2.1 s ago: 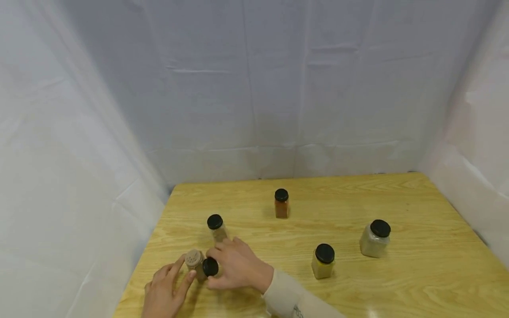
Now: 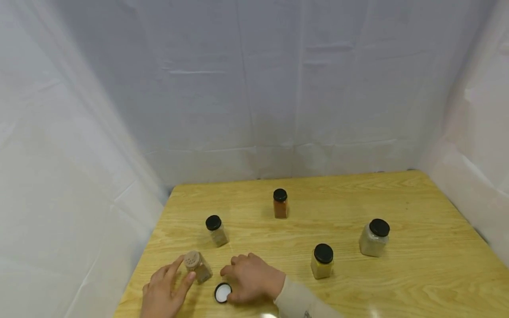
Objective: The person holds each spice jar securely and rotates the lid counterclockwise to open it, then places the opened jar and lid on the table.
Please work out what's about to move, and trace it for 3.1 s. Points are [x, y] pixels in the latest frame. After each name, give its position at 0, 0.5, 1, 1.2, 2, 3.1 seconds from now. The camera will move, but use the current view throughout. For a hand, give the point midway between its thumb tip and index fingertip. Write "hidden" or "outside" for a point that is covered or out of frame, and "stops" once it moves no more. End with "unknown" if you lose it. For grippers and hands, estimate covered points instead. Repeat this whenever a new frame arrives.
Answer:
left hand: [185, 259] [197, 229] [207, 223] stops
right hand: [219, 282] [218, 228] [208, 215] [208, 217] stops

